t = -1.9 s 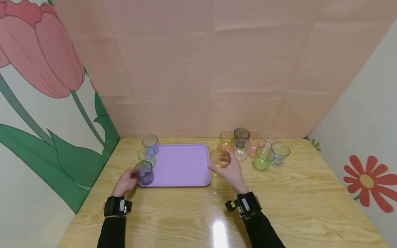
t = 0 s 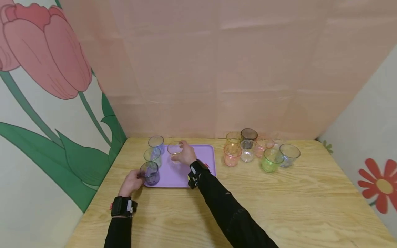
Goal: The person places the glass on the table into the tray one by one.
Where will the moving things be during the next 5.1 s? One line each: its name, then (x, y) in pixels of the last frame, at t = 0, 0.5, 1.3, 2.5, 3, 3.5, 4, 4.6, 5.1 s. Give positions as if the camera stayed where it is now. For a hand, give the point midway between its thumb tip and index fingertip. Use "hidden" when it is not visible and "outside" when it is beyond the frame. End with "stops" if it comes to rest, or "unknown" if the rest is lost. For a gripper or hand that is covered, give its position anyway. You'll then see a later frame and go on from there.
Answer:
pale amber glass: (176, 152) (174, 152) (173, 146) stops
right hand: (186, 150) (186, 150) (187, 147) (191, 151) (195, 152) (206, 149) (221, 151) (234, 152) (256, 149)

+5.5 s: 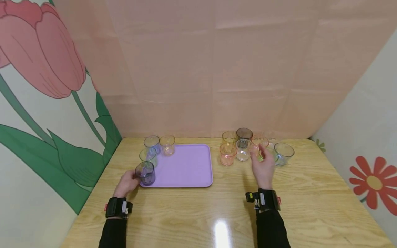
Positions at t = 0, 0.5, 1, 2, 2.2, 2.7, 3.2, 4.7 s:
blue glass: (282, 154) (282, 154) (282, 154) (282, 154) (282, 154) (282, 153) (285, 154) (287, 147)
right hand: (266, 148) (279, 152) (287, 150) (299, 148) (296, 146) (294, 145) (297, 146) (297, 141)

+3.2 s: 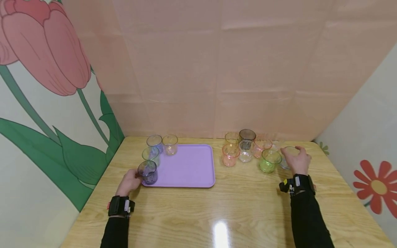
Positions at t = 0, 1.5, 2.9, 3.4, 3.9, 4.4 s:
blue glass: (288, 156) (290, 149) (249, 151) (232, 154) (215, 159) (197, 165)
right hand: (301, 148) (300, 144) (255, 145) (239, 149) (221, 155) (204, 162)

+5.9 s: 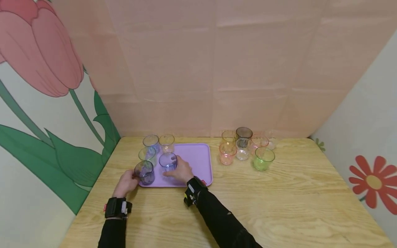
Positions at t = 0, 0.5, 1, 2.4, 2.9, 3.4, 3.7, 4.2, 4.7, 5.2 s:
blue glass: (169, 165) (168, 158) stops
right hand: (178, 165) (178, 160) (177, 158) (177, 160) (186, 161) (196, 154) (205, 151) (220, 149) (239, 148) (241, 151)

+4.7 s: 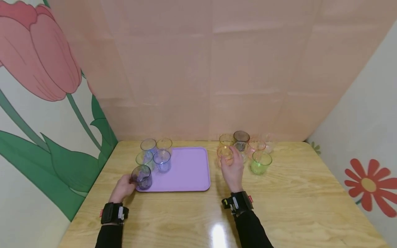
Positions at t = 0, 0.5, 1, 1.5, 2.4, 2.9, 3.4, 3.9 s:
pink glass: (225, 156) (225, 156) (224, 157) (222, 157) (220, 159) (217, 156) (206, 157) (194, 162)
right hand: (236, 152) (239, 154) (235, 153) (230, 153) (230, 155) (226, 152) (213, 153) (201, 158)

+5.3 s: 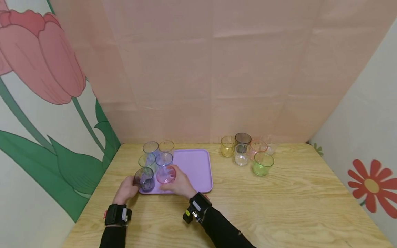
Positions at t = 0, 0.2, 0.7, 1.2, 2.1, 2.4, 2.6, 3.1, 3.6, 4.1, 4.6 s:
right hand: (173, 178) (173, 179) (173, 181) (172, 182) (172, 181) (173, 182) (173, 182) (180, 182) (194, 171) (215, 158) (237, 151)

